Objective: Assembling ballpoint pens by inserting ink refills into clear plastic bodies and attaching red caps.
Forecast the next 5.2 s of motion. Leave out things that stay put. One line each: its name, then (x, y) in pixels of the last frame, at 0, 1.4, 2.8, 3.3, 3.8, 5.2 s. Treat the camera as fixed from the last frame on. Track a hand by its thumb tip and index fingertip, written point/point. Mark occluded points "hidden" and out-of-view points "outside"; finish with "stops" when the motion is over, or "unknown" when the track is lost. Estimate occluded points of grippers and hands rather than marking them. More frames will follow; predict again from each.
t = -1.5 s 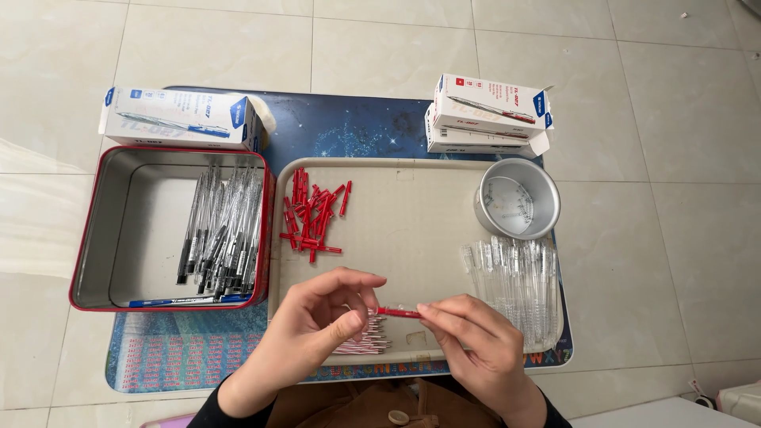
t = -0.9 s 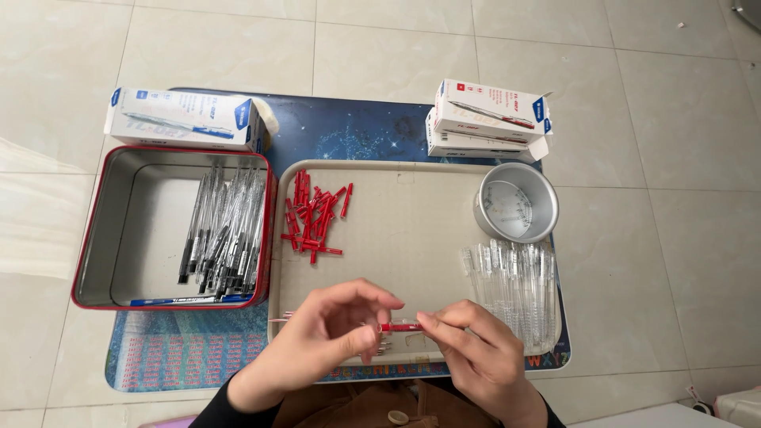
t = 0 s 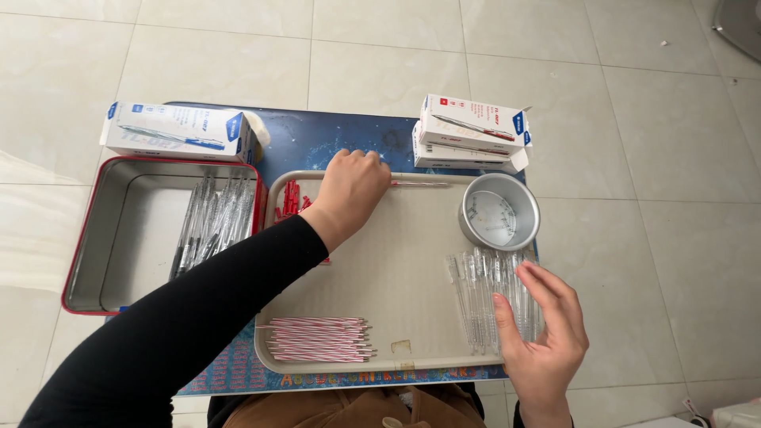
red striped ink refill: hidden hidden (337, 319) (386, 362) (385, 358) (330, 303)
small metal spring: hidden hidden hidden (428, 323) (418, 328) (362, 305)
left hand: (350, 183)/(369, 192) (297, 316)/(309, 325) (337, 321)/(328, 326) (394, 368)/(418, 335) (395, 363)/(417, 331) (331, 301)/(344, 299)
right hand: (499, 292)/(519, 270) (476, 309)/(482, 299) (497, 207)/(485, 199) (438, 317)/(438, 305) (426, 326)/(426, 316) (412, 322)/(413, 316)

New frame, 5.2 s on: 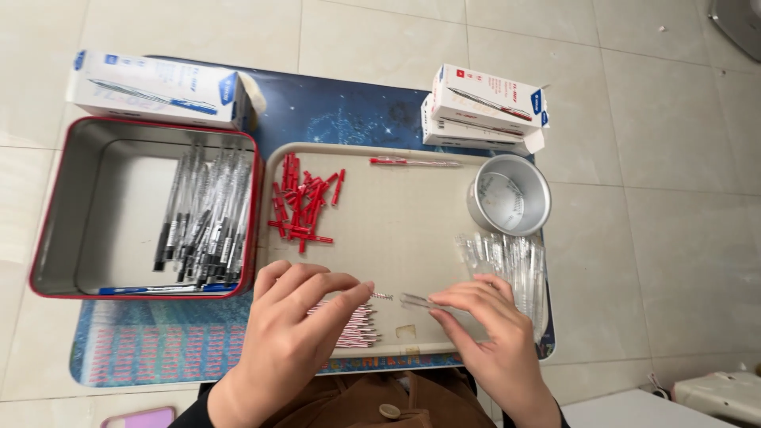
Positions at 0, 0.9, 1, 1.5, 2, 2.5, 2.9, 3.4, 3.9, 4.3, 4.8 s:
red striped ink refill: (351, 294) (393, 302) hidden hidden hidden hidden hidden hidden hidden hidden hidden
clear plastic pen body: (445, 308) (432, 308) (432, 310) (465, 284) (430, 301) (430, 308) (424, 315) (434, 308) (447, 293) (418, 310) (416, 176)
red pen cap: (316, 239) (316, 239) (316, 239) (341, 263) (371, 293) (382, 300) (387, 314) (427, 288) (445, 263) hidden hidden
left hand: (352, 292)/(366, 289) (379, 326)/(413, 297) (405, 371)/(423, 315) (304, 237)/(311, 240) (363, 291)/(360, 301) (392, 299)/(390, 250) (367, 279)/(399, 200) (369, 299)/(398, 280) (366, 287)/(396, 280) (389, 311)/(400, 301) (368, 188)/(383, 191)
right hand: (432, 312)/(432, 306) (419, 313)/(415, 307) (420, 314)/(415, 305) (467, 293)/(458, 279) (425, 304)/(411, 294) (410, 310)/(397, 304) (400, 316)/(388, 313) (439, 294)/(401, 292) (450, 285)/(420, 298) (411, 313)/(386, 291) (514, 265)/(535, 223)

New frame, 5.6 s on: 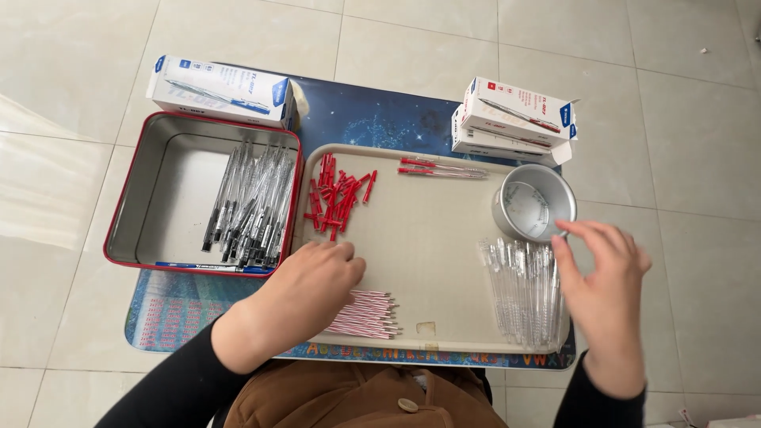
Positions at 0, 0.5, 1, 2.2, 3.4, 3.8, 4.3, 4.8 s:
red striped ink refill: hidden hidden (374, 278) (433, 341) (399, 313) (400, 313) (402, 314) (399, 288)
small metal spring: hidden hidden hidden (472, 300) (429, 288) (429, 288) (431, 289) (435, 294)
left hand: (334, 285)/(341, 289) (321, 280)/(336, 290) (367, 286)/(354, 289) (437, 347)/(459, 304) (404, 321)/(411, 320) (405, 321)/(411, 322) (409, 324)/(414, 324) (392, 293)/(401, 281)
right hand: (555, 241)/(556, 229) (535, 202)/(519, 195) (526, 208)/(529, 208) (464, 305)/(463, 279) (515, 277)/(515, 275) (493, 278)/(508, 275) (491, 271)/(500, 277) (480, 286)/(480, 283)

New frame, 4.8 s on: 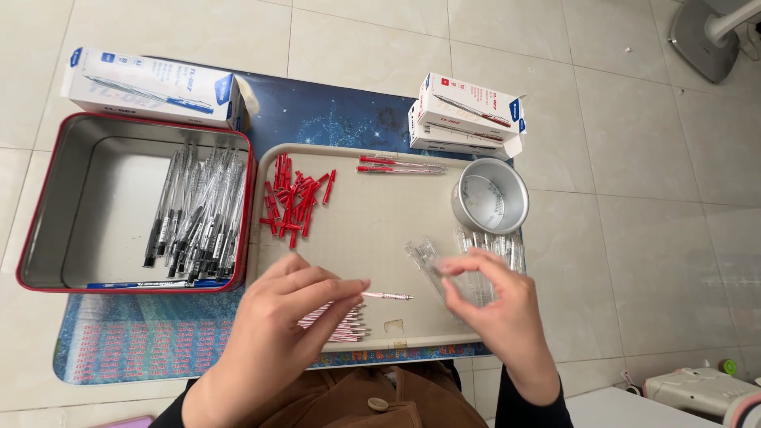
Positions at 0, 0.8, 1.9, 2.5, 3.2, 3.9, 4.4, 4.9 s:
clear plastic pen body: (457, 285) (436, 293) (425, 292) (425, 293) (416, 305) (421, 277) (391, 187) (392, 185)
red pen cap: hidden hidden (341, 235) (364, 293) (382, 303) (394, 273) (364, 185) (365, 180)
left hand: (358, 299)/(367, 286) (357, 282)/(374, 271) (315, 247)/(306, 261) (339, 293)/(352, 293) (360, 299)/(376, 285) (325, 294)/(352, 270) (299, 296)/(316, 285) (317, 281)/(324, 269)
right hand: (445, 283)/(445, 280) (423, 296)/(426, 296) (412, 296)/(414, 287) (409, 296)/(410, 289) (400, 310)/(401, 295) (425, 285)/(421, 272) (387, 190)/(385, 187) (401, 184)/(396, 172)

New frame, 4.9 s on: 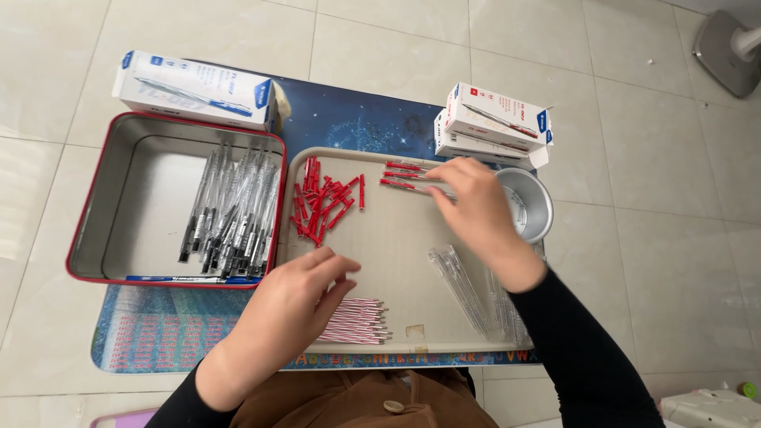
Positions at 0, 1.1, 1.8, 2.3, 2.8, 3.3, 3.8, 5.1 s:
red striped ink refill: hidden (354, 288) (394, 284) (404, 286) hidden hidden hidden hidden
clear plastic pen body: (457, 291) (462, 288) (460, 306) (455, 299) (536, 316) (478, 288) (440, 320) (440, 324)
left hand: (348, 282)/(355, 270) (353, 289)/(344, 293) (373, 279)/(392, 280) (375, 283)/(395, 280) (347, 252)/(352, 225) (317, 244)/(326, 245) (387, 275)/(390, 263) (394, 280)/(395, 274)
right hand: (430, 189)/(426, 178) (460, 283)/(466, 287) (446, 310)/(440, 297) (444, 306)/(436, 294) (526, 319)/(521, 314) (475, 297)/(455, 274) (432, 323)/(413, 317) (429, 325)/(411, 309)

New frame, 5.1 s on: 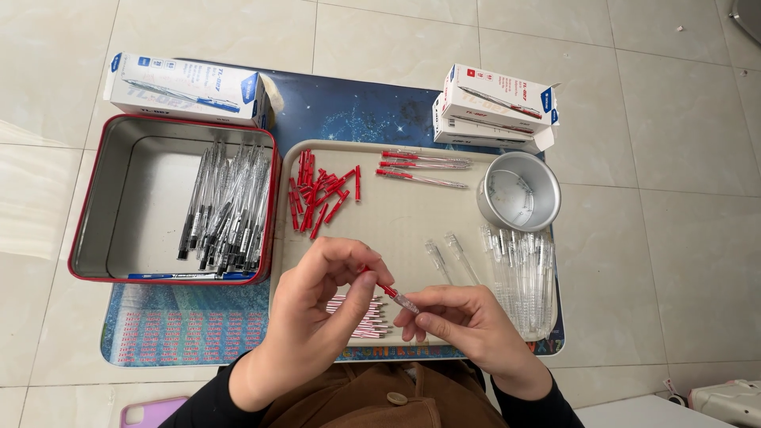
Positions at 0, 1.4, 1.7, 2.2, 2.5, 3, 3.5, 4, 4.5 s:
clear plastic pen body: (428, 319) (440, 292) (416, 296) (417, 291) (425, 180) stops
red pen cap: (380, 284) (421, 271) (397, 275) (403, 277) (397, 175) stops
left hand: (372, 276)/(372, 270) (332, 264)/(345, 232) (380, 290)/(388, 265) (316, 266)/(333, 237) (260, 251)/(276, 229) (282, 252)/(281, 244) (287, 252)/(304, 228) (324, 297)/(328, 296) (335, 290)/(326, 293)
right hand: (418, 319)/(399, 304) (434, 289)/(416, 280) (413, 300)/(390, 288) (414, 294)/(396, 285) (426, 187)/(418, 178) (420, 171)/(414, 168) (485, 232)/(489, 217) (535, 239)/(536, 234) (505, 200)/(501, 198)

